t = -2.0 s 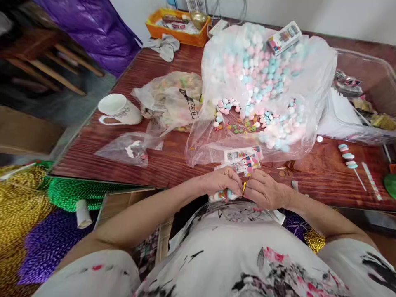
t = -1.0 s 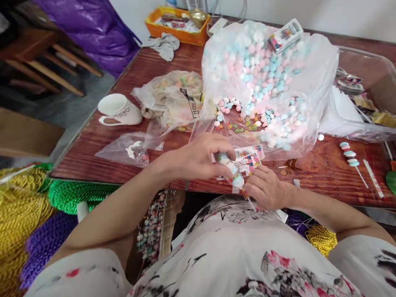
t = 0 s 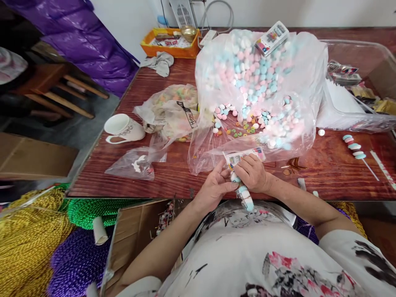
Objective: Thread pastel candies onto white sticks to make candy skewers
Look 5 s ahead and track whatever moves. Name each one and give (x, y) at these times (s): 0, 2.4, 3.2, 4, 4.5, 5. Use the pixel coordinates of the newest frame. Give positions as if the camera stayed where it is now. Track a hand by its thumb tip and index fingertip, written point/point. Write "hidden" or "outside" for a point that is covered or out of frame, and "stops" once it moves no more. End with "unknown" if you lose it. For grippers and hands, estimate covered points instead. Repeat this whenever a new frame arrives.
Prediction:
pastel candy skewer: (356, 150) (361, 154) hidden (274, 168) (262, 164) (258, 171)
printed clear candy wrapper: hidden (249, 161) (247, 160) (244, 164) (243, 166) (245, 174)
left hand: (240, 186)/(235, 159) (240, 175)/(244, 171) (241, 170)/(244, 168) (237, 172)/(237, 176) (238, 172)/(236, 174) (237, 177)/(236, 185)
right hand: (236, 171)/(239, 176) (390, 164)/(386, 166) unknown

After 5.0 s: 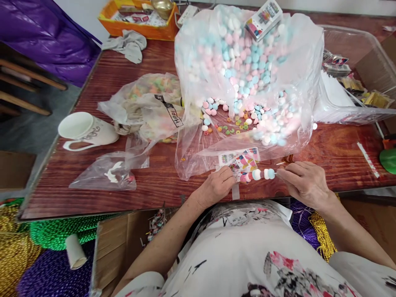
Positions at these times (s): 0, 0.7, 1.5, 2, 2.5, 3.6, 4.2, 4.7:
pastel candy skewer: (258, 175) (251, 180) (250, 195) (247, 189) (242, 190) (236, 186) (234, 196) (233, 199)
printed clear candy wrapper: (241, 176) (239, 180) (240, 203) (237, 189) (238, 192) (228, 186) (229, 199) (229, 201)
left hand: (233, 180)/(232, 188) (244, 182)/(236, 178) (250, 231)/(239, 211) (251, 204)/(241, 193) (252, 203)/(249, 189) (223, 189)/(224, 185) (239, 213)/(230, 204) (244, 227)/(236, 206)
right hand: (285, 175)/(277, 178) (273, 185)/(269, 187) (269, 180)/(266, 182) (271, 181)/(274, 189) unknown

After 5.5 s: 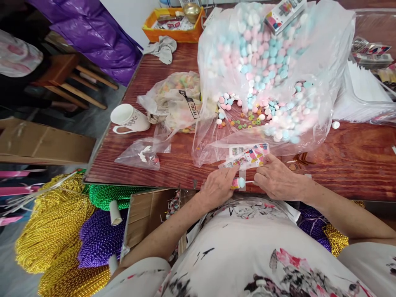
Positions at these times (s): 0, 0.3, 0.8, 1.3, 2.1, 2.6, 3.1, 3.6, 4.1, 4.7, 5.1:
pastel candy skewer: (238, 183) (237, 184) (236, 182) (237, 197) (234, 191) (240, 189) (240, 184) (239, 193) (239, 187) (238, 187) (238, 190)
printed clear candy wrapper: (235, 183) (233, 184) (231, 182) (235, 199) (229, 194) (234, 189) (234, 182) (235, 193) (234, 187) (233, 187) (235, 190)
left hand: (230, 184)/(238, 171) (228, 182)/(230, 182) (237, 185)/(233, 184) (239, 223)/(231, 208) (231, 217)/(225, 208) (248, 207)/(242, 197) (233, 181)/(231, 182) (241, 196)/(235, 197) (239, 191)/(231, 192) (229, 187)/(225, 190) (245, 199)/(236, 189)
right hand: (262, 177)/(262, 184) (260, 182)/(261, 188) (258, 178)/(255, 184) (254, 180)/(256, 185) (256, 185)/(258, 189) (258, 191)/(259, 194) (262, 185)/(262, 191) (257, 191)/(253, 196) (261, 183)/(259, 188) (259, 182)/(259, 188) (259, 185)/(258, 192)

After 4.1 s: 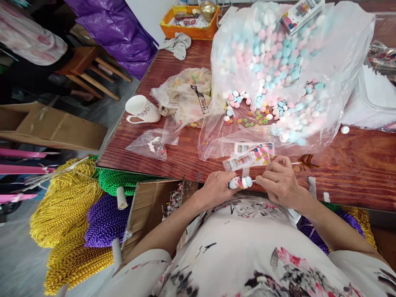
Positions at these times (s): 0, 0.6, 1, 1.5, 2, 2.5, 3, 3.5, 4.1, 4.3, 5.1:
pastel candy skewer: (241, 182) (240, 183) (240, 185) (242, 188) (238, 179) (232, 165) (241, 169) (238, 180) (265, 172) (263, 170) (258, 174)
printed clear candy wrapper: (236, 183) (235, 183) (238, 185) (241, 188) (238, 179) (232, 165) (241, 171) (238, 182) (256, 173) (261, 171) (256, 174)
left hand: (241, 187)/(233, 187) (232, 182)/(228, 185) (246, 195)/(239, 185) (254, 196)/(243, 190) (248, 166)/(248, 169) (239, 144)/(236, 150) (243, 155)/(246, 162) (249, 165)/(247, 171) (263, 178)/(258, 183) (263, 174)/(256, 182) (253, 176)/(252, 182)
right hand: (264, 180)/(261, 185) (262, 179)/(261, 185) (262, 182)/(260, 189) (252, 186)/(254, 192) (260, 159)/(251, 165) (248, 148)/(248, 136) (244, 152)/(244, 154) (245, 165)/(248, 145) (268, 169)/(269, 174) (274, 171)/(272, 165) (271, 172)/(268, 173)

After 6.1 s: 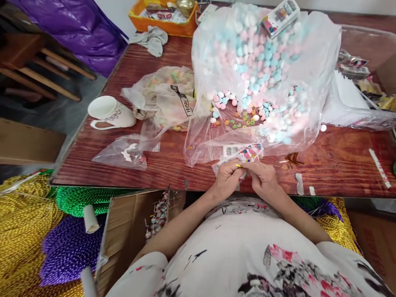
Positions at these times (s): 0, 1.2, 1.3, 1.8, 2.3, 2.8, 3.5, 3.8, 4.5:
pastel candy skewer: (240, 172) (247, 174) (248, 177) (240, 175) (239, 184) (246, 185) (226, 205) (224, 204) (237, 166)
printed clear candy wrapper: (239, 173) (245, 177) (247, 178) (239, 177) (238, 186) (244, 187) (226, 205) (224, 204) hidden
gold twist tie: (239, 166) (249, 172) (251, 174) (255, 170) (244, 170) (249, 177) (244, 202) (245, 210) hidden
left hand: (245, 168)/(244, 177) (247, 175)/(244, 185) (249, 178)/(242, 188) (246, 172)/(246, 175) (247, 176)/(244, 183) (250, 185)/(243, 191) (243, 217)/(240, 210) (242, 220)/(240, 211) (243, 199)/(241, 204)
right hand: (251, 171)/(238, 166) (247, 180)/(250, 183) (247, 181)/(250, 184) (256, 178)/(251, 177) (249, 177)/(246, 173) (251, 183)/(251, 186) (252, 211)/(243, 214) (248, 209)/(244, 209) (238, 165)/(243, 172)

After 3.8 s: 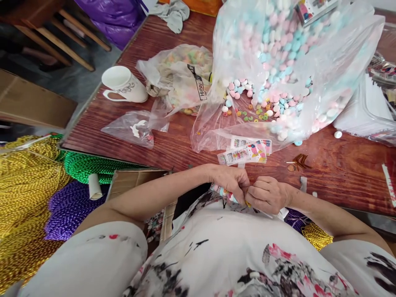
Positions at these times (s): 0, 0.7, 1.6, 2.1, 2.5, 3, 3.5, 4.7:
pastel candy skewer: (226, 193) (247, 158) (236, 144) (211, 199) hidden hidden hidden hidden
printed clear candy wrapper: (226, 193) hidden (237, 142) (211, 201) hidden hidden hidden hidden
gold twist tie: (247, 203) hidden (232, 171) hidden hidden hidden hidden hidden
left hand: (244, 212)/(241, 203) (248, 192)/(246, 196) (236, 164)/(238, 150) (213, 193)/(219, 187) unknown
right hand: (250, 202)/(246, 202) (248, 157)/(251, 165) (237, 169)/(238, 178) (219, 178)/(221, 179) (237, 181)/(235, 184) (347, 144)/(337, 144) (379, 104)/(386, 108) (376, 105)/(381, 107)

